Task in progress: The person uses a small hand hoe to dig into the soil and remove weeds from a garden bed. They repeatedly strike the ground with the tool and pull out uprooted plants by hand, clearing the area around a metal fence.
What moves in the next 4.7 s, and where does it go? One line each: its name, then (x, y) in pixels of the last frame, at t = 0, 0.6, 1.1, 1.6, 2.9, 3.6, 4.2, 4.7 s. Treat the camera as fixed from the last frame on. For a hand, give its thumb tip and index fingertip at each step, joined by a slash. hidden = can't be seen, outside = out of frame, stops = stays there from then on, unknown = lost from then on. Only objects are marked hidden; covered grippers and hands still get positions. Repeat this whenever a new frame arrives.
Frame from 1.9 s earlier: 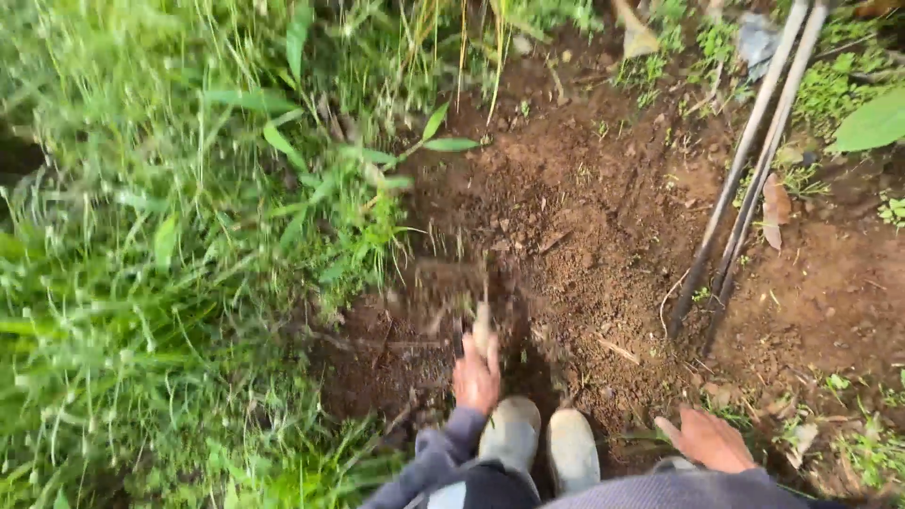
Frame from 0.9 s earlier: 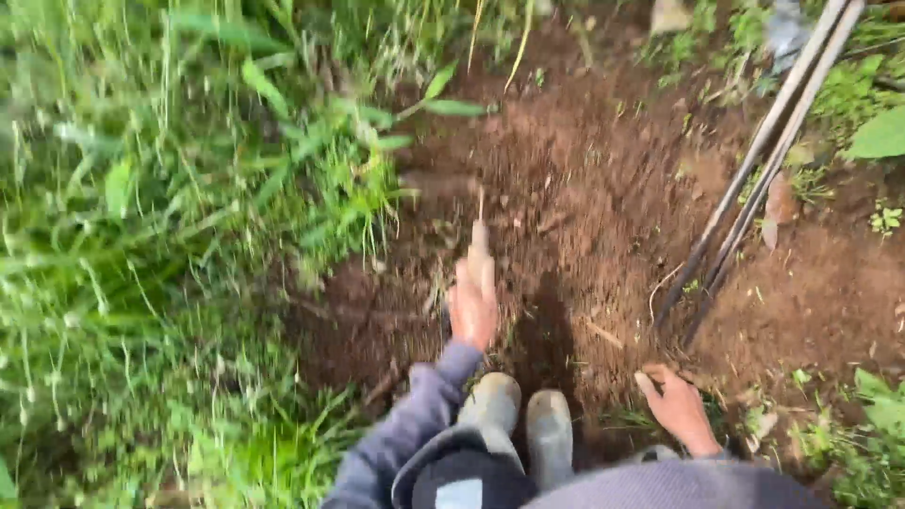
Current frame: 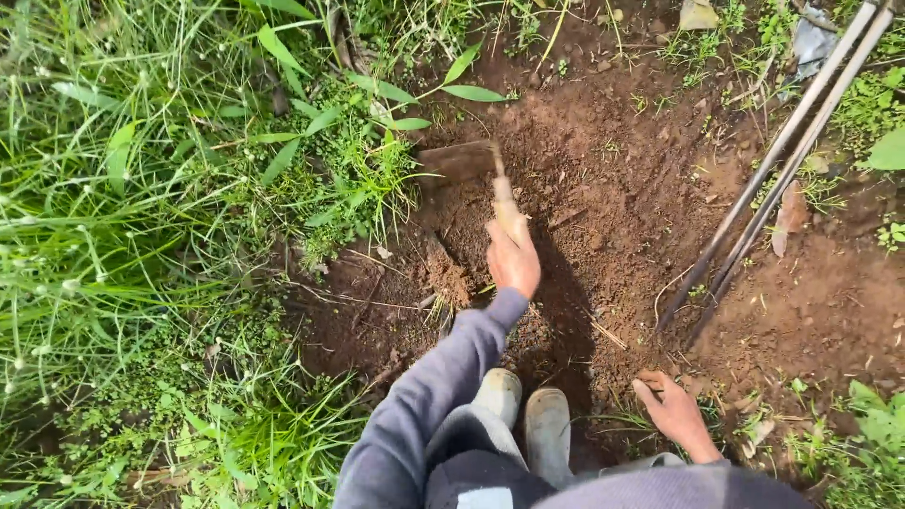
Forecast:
small hand hoe with wooden handle: (501, 191) (504, 216) (526, 227) (557, 239) (484, 259) (390, 284) stops
clump of soil, roots and twigs: (447, 280) (447, 280) (447, 280) (447, 280) (447, 280) (470, 296) (515, 290) (687, 408)
left hand: (520, 225)/(506, 212) (501, 246)/(497, 210) (541, 252)/(519, 222) (564, 267)/(550, 227) (496, 276)/(493, 271) (408, 301)/(415, 309) (414, 298)/(419, 305) (417, 300)/(420, 309)
right hand: (636, 385)/(639, 379) (634, 375)/(633, 369) (631, 383)/(628, 376) (631, 381)/(629, 373) (629, 355)/(631, 340) (468, 319)/(453, 312) (526, 292)/(489, 279) (735, 416)/(687, 399)

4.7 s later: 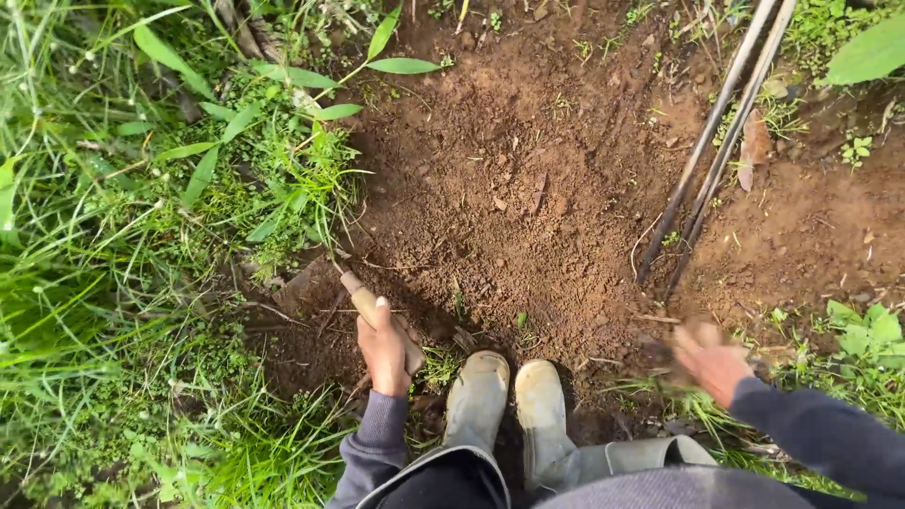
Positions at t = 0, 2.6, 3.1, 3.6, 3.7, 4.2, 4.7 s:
small hand hoe with wooden handle: (352, 284) (354, 186) (361, 191) (367, 186) (346, 155) (370, 167) (359, 191)
leafy weed clump: (314, 156) (277, 218) (268, 214) (281, 212) (276, 214) (276, 214) (285, 217)
left hand: (380, 301)/(386, 308) (363, 191)/(342, 161) (372, 214)/(354, 182) (374, 205)/(359, 178) (350, 180)/(336, 146) (371, 180)/(348, 151) (346, 210)/(350, 171)
right hand: (719, 359)/(671, 348) (626, 323)/(634, 314) (623, 328)/(628, 328) (621, 322)/(626, 320) (619, 325)/(626, 322) (621, 327)/(630, 329) (622, 320)/(626, 311)

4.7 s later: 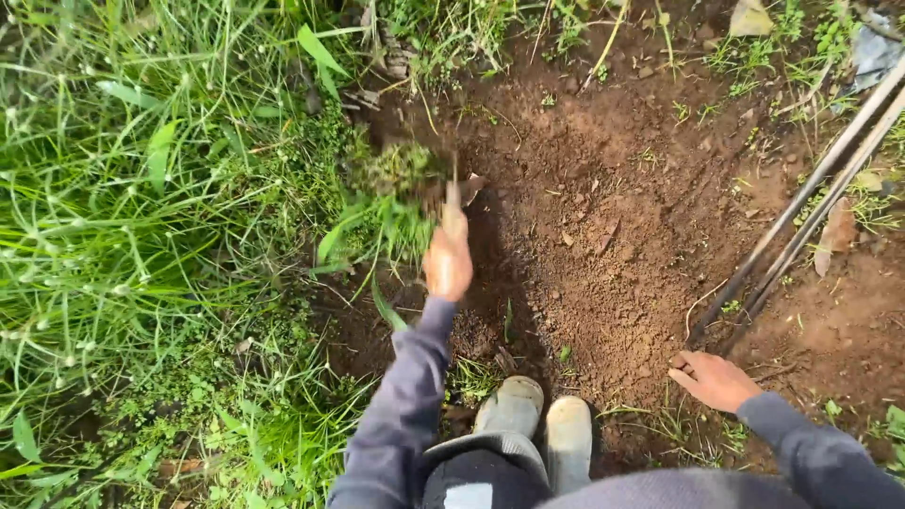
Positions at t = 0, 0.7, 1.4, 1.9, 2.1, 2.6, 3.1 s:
small hand hoe with wooden handle: (452, 198) (463, 202) (493, 210) (454, 279) (366, 295) (337, 351) (343, 349)
leafy weed clump: (389, 209) (408, 259) (424, 267) (419, 284) (428, 274) (422, 274) (457, 301)
left hand: (438, 213)/(448, 179) (453, 222)/(455, 187) (494, 235)/(487, 199) (458, 318)/(476, 327) (394, 331)/(403, 333) (349, 387)/(334, 366) (347, 380)/(330, 365)
right hand: (671, 371)/(676, 364) (671, 374)/(677, 366) (668, 367)/(678, 345) (637, 339)/(642, 315) (532, 299)/(532, 275) (410, 267)/(394, 244) (484, 288)/(468, 280)

